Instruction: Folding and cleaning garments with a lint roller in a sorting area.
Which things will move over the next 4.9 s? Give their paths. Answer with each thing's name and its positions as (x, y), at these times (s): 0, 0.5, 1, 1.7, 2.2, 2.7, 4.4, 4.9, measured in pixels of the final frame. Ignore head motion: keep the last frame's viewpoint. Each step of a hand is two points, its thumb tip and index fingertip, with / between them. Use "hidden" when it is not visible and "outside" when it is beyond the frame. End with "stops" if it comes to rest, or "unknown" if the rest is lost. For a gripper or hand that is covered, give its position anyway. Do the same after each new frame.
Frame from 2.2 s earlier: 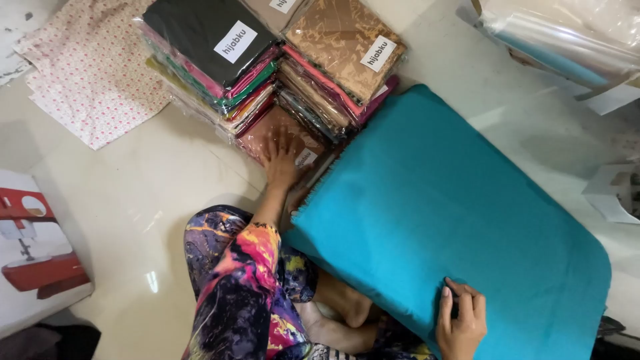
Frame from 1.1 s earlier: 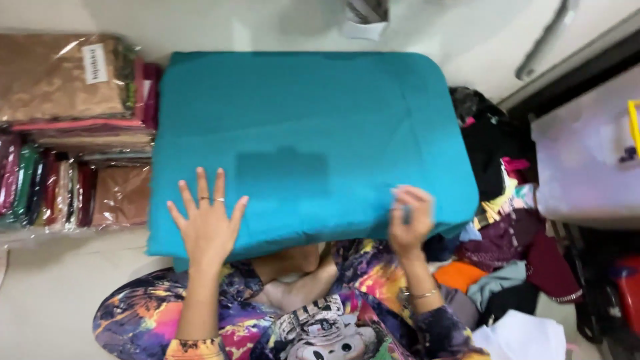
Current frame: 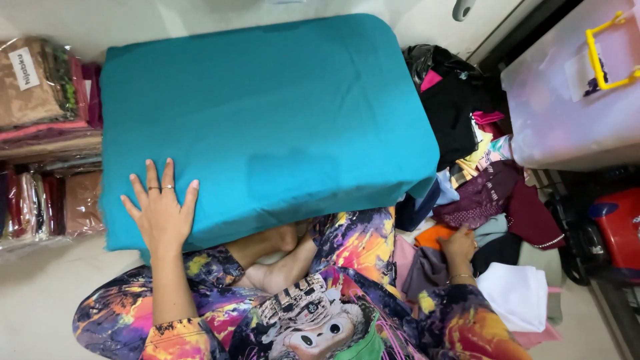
orange hijab cloth: (434, 237) (431, 233) (412, 246) (292, 213) (370, 230) (366, 215) (348, 255) (328, 172)
left hand: (196, 184)/(170, 163) (196, 183)/(172, 164) (366, 278)/(354, 196) (304, 221)/(304, 197) (349, 241)/(362, 233) (376, 261)/(363, 202) (344, 265)/(349, 251) (182, 181)/(179, 166)
right hand: (436, 236)/(467, 224) (449, 230)/(449, 228) (440, 213)/(419, 211) (338, 207)/(331, 191) (401, 220)/(400, 206) (410, 235)/(405, 231) (432, 258)/(430, 256) unknown

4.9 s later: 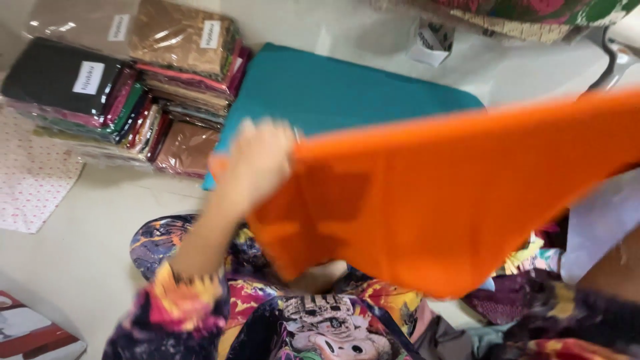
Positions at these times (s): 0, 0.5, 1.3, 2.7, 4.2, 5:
orange hijab cloth: (420, 195) (371, 101) (356, 168) (352, 169) (354, 167) (360, 163)
left hand: (284, 157)/(286, 145) (209, 127)/(228, 109) (290, 191)/(281, 176) (251, 181)/(248, 179) (259, 185)/(261, 173) (205, 171)/(210, 150)

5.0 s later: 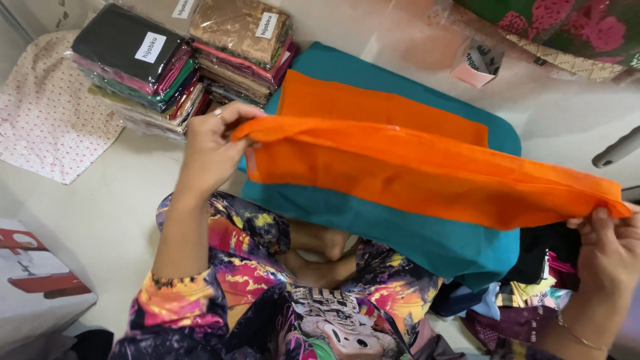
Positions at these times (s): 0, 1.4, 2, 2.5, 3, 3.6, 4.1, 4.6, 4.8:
orange hijab cloth: (400, 160) (403, 177) (384, 161) (372, 173) (377, 168) (380, 159) (373, 160) (367, 174) (367, 176)
left hand: (256, 138)/(266, 118) (273, 80)/(248, 72) (322, 59)/(316, 39) (336, 74)/(335, 60) (331, 74)/(321, 40) (254, 197)/(246, 190) (242, 193)/(242, 194) (227, 193)/(230, 198) (224, 205)/(224, 207)

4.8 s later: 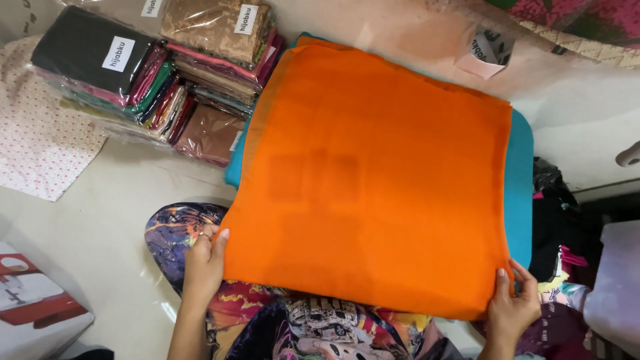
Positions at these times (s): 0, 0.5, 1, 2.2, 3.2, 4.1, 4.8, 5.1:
orange hijab cloth: (372, 180) (378, 162) (372, 155) stops
lint roller with gray handle: (630, 155) (630, 155) hidden (343, 99) (412, 125) (478, 124) (307, 112) (311, 100)
left hand: (225, 233)/(224, 234) (329, 154)/(325, 128) (338, 80)/(336, 58) (311, 63)/(316, 58) (335, 88)/(326, 64) (334, 91)/(324, 63) (270, 94)/(272, 69) (281, 96)/(274, 70)
right hand: (503, 271)/(513, 264) (631, 174)/(633, 182) outside (350, 126)/(352, 107) (414, 158)/(426, 141) (482, 156)/(493, 142) (326, 159)/(321, 129) (318, 138)/(319, 112)

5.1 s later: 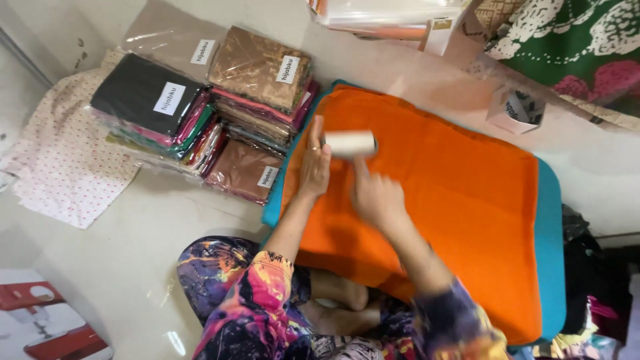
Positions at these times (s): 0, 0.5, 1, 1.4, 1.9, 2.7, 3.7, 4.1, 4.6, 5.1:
lint roller with gray handle: (352, 149) (459, 162) (527, 174) (408, 220) (350, 195) (439, 227) (466, 175) (400, 115) (362, 105) (441, 131)
left hand: (327, 146)/(319, 120) (362, 175)/(356, 148) (361, 173)/(352, 143) (343, 156)/(338, 133) (321, 183)/(319, 152) (359, 203)/(347, 172) (360, 201)/(350, 173) (354, 197)/(345, 171) (345, 191)/(334, 166) (349, 190)/(336, 166)
right hand: (358, 186)/(359, 161) (455, 195)/(463, 179) (521, 208)/(535, 189) (444, 269)/(443, 233) (368, 245)/(362, 212) (450, 276)/(463, 241) (477, 203)/(479, 198) (404, 149)/(406, 132) (370, 142)/(372, 122) (440, 163)/(445, 168)

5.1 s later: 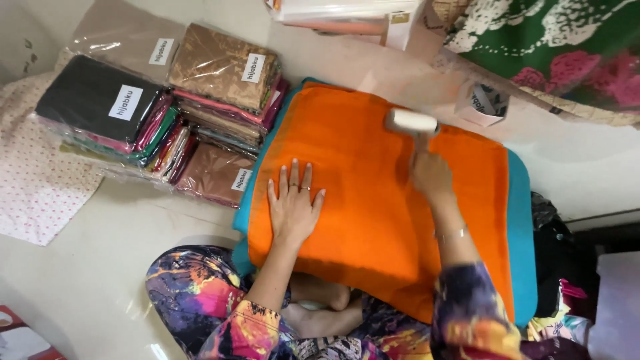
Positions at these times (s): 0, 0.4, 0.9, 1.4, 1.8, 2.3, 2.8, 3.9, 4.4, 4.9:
orange hijab cloth: (382, 198) (382, 198) (382, 198) (382, 198) (382, 198) (382, 198) (382, 198) (386, 207) (393, 207) (390, 202)
lint roller with gray handle: (413, 125) (446, 185) (398, 203) (344, 209) (479, 183) (487, 234) hidden (639, 208) stops
left hand: (323, 191)/(309, 166) (326, 191)/(308, 166) (315, 188)/(303, 162) (318, 194)/(307, 165) (336, 204)/(321, 174) (330, 206)/(318, 175) (332, 204)/(319, 173) (348, 114)/(351, 103) (332, 113)/(337, 99) (319, 103)/(322, 92)
right hand: (412, 158)/(419, 162) (452, 219)/(457, 200) (440, 242)/(431, 228) (363, 261)/(358, 229) (474, 216)/(486, 196) (495, 284)/(508, 254) outside (500, 169)/(505, 167) (517, 169)/(519, 166) (507, 172)/(509, 166)

